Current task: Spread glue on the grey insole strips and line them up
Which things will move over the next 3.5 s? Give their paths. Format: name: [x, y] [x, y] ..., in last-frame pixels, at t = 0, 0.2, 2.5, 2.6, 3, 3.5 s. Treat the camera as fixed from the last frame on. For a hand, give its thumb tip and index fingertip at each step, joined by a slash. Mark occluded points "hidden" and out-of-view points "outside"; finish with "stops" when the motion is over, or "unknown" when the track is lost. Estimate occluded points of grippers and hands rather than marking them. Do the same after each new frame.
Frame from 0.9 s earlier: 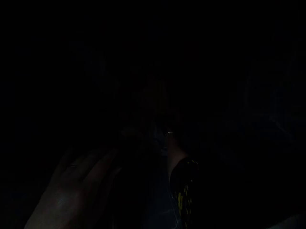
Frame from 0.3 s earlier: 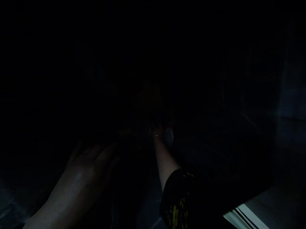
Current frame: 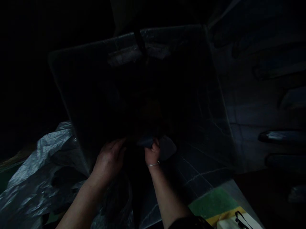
blue leather piece with brown underside: [146, 141] [138, 161] hidden hidden hidden hidden
left hand: [125, 148]/[126, 139] [115, 154]/[118, 147] unknown
right hand: [145, 143]/[144, 140] [141, 164]/[138, 162] unknown

